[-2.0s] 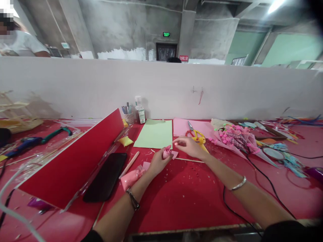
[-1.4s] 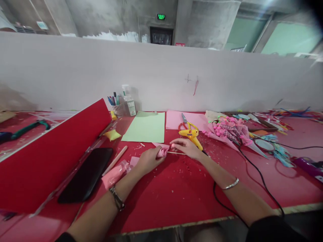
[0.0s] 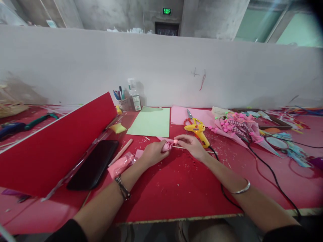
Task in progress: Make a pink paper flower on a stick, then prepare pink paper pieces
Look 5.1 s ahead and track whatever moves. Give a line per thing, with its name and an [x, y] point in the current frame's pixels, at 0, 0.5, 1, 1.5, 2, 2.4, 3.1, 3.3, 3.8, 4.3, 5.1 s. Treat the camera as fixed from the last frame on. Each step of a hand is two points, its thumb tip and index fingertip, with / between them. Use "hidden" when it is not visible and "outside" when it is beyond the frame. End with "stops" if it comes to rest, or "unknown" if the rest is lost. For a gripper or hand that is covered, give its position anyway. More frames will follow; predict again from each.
pink paper cone flower: [167, 147] [167, 147] [167, 145] [168, 147] [168, 147] [169, 147] [168, 150] [169, 149] [174, 160] [171, 163] [172, 163]
plastic bag of pink clay: [121, 165] [121, 165] [121, 165] [121, 165] [121, 165] [121, 165] [121, 165] [121, 165] [121, 165] [140, 159] [167, 151]
small pink clay ball: [176, 141] [176, 140] [175, 139] [176, 142] [175, 140] [176, 141] [177, 143] [177, 141] [180, 145] [176, 148] [176, 148]
left hand: [166, 152]/[167, 148] [167, 151]/[168, 147] [168, 150]/[169, 145] [167, 151]/[168, 148] [169, 150]/[171, 148] [170, 151]/[172, 148] [173, 152]/[166, 158] [173, 150]/[169, 155] [159, 143]/[157, 147] unknown
right hand: [178, 142]/[175, 140] [177, 141]/[173, 138] [177, 141]/[173, 134] [176, 143]/[173, 141] [177, 142]/[174, 140] [176, 143]/[173, 140] [176, 146]/[173, 143] [175, 150]/[171, 137] [176, 151]/[175, 151] [173, 154]/[171, 148] [171, 151]/[169, 149]

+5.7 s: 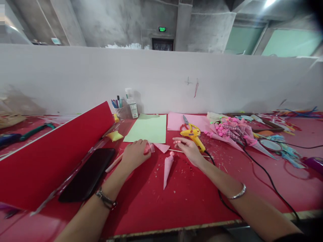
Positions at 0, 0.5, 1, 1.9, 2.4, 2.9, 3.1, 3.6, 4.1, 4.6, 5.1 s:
pink paper cone flower: [167, 168] [167, 168] [166, 166] [163, 152] [158, 149] [161, 150] [164, 152] [164, 152] [160, 149] stops
small pink clay ball: [172, 153] [172, 153] [169, 152] [161, 139] [157, 138] [161, 138] [164, 140] [161, 139] [158, 137] stops
left hand: [151, 151]/[148, 146] [175, 164]/[166, 152] [168, 166]/[166, 161] [165, 149]/[165, 149] [164, 148]/[162, 151] [168, 149]/[165, 155] [168, 150]/[168, 159] [167, 150]/[167, 160] [169, 151]/[164, 156] [169, 151]/[170, 154] [168, 149]/[166, 155]
right hand: [178, 143]/[174, 138] [177, 143]/[177, 146] [181, 138]/[178, 140] [179, 141]/[175, 141] [178, 144]/[175, 145] [176, 144]/[176, 149] [177, 142]/[174, 142] [173, 147]/[171, 148] [170, 151]/[168, 151] stops

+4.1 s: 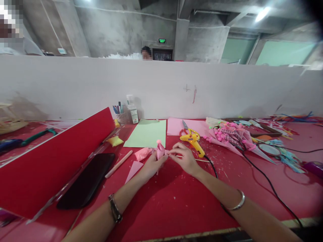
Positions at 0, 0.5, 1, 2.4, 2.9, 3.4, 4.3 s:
small pink clay ball: [158, 142] [160, 142] [158, 141] [159, 143] [164, 143] [167, 143] [167, 144]
left hand: [169, 155]/[164, 161] [169, 155]/[170, 158] [168, 154]/[167, 159] [169, 157]/[163, 165] [170, 159]/[167, 166] [172, 160]/[166, 172] [171, 162]/[165, 171]
right hand: [170, 155]/[168, 155] [169, 157]/[165, 155] [168, 157]/[167, 156] [174, 149]/[173, 151] [174, 150]/[172, 149] [169, 158]/[167, 156] [169, 157]/[168, 156]

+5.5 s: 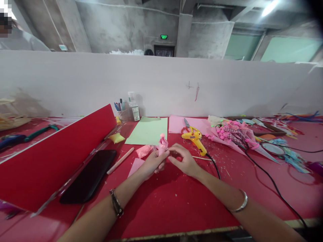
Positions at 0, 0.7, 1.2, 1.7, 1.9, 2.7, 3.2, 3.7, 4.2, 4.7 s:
pink paper cone flower: [162, 149] [163, 148] [166, 151] [166, 151] [167, 152] [168, 154] stops
small pink clay ball: [162, 135] [162, 137] [169, 140] [170, 139] [171, 140] [173, 141] stops
left hand: [169, 151]/[164, 163] [168, 148]/[166, 164] [170, 152]/[167, 165] [170, 153]/[167, 165] [170, 153]/[166, 167] [173, 158]/[168, 166] [173, 158]/[171, 163] [174, 160]/[169, 170] [174, 160]/[168, 169] [174, 160]/[170, 167]
right hand: [170, 157]/[168, 153] [175, 149]/[173, 147] [173, 151]/[169, 149] [174, 150]/[169, 148] [173, 150]/[172, 147] stops

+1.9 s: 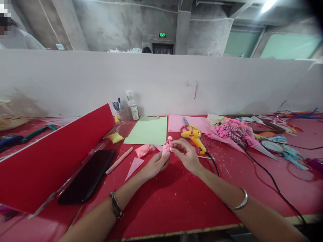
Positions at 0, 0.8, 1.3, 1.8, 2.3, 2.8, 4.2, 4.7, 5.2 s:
small pink clay ball: [170, 138] [172, 140] [172, 140] [171, 141] [172, 141] [172, 140] [172, 146] [176, 144] [179, 144]
left hand: [169, 152]/[166, 166] [172, 157]/[167, 165] [172, 157]/[170, 162] [173, 159]/[168, 169] [173, 159]/[167, 168] [173, 159]/[169, 166] [172, 161]/[173, 154] [164, 152]/[168, 146] [166, 152]/[169, 145]
right hand: [172, 149]/[171, 146] [171, 153]/[172, 147] [173, 151]/[173, 146] [171, 152]/[171, 147] [172, 152]/[171, 147] [172, 152]/[172, 147] [169, 159]/[166, 152] [170, 152]/[166, 147] [171, 152]/[168, 149]

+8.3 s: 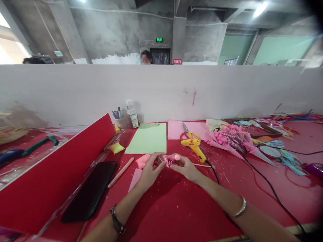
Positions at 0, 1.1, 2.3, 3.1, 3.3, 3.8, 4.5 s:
pink paper cone flower: [169, 161] [169, 162] [169, 162] [169, 184] [164, 185] stops
plastic bag of pink clay: [143, 160] [143, 160] [143, 160] [146, 160] [149, 157] [157, 159] [147, 158]
small pink clay ball: [177, 157] [177, 157] [179, 158] [170, 166] hidden hidden hidden
left hand: [165, 161]/[166, 156] [168, 165]/[172, 158] [169, 165]/[168, 153] [147, 165]/[144, 157] [149, 159]/[147, 157] [160, 161]/[160, 151] [153, 162]/[151, 155]
right hand: [171, 167]/[167, 159] [171, 166]/[172, 163] [171, 165]/[170, 159] [169, 172]/[167, 168] [168, 167]/[165, 160] [163, 159]/[160, 157] [167, 166]/[170, 171]

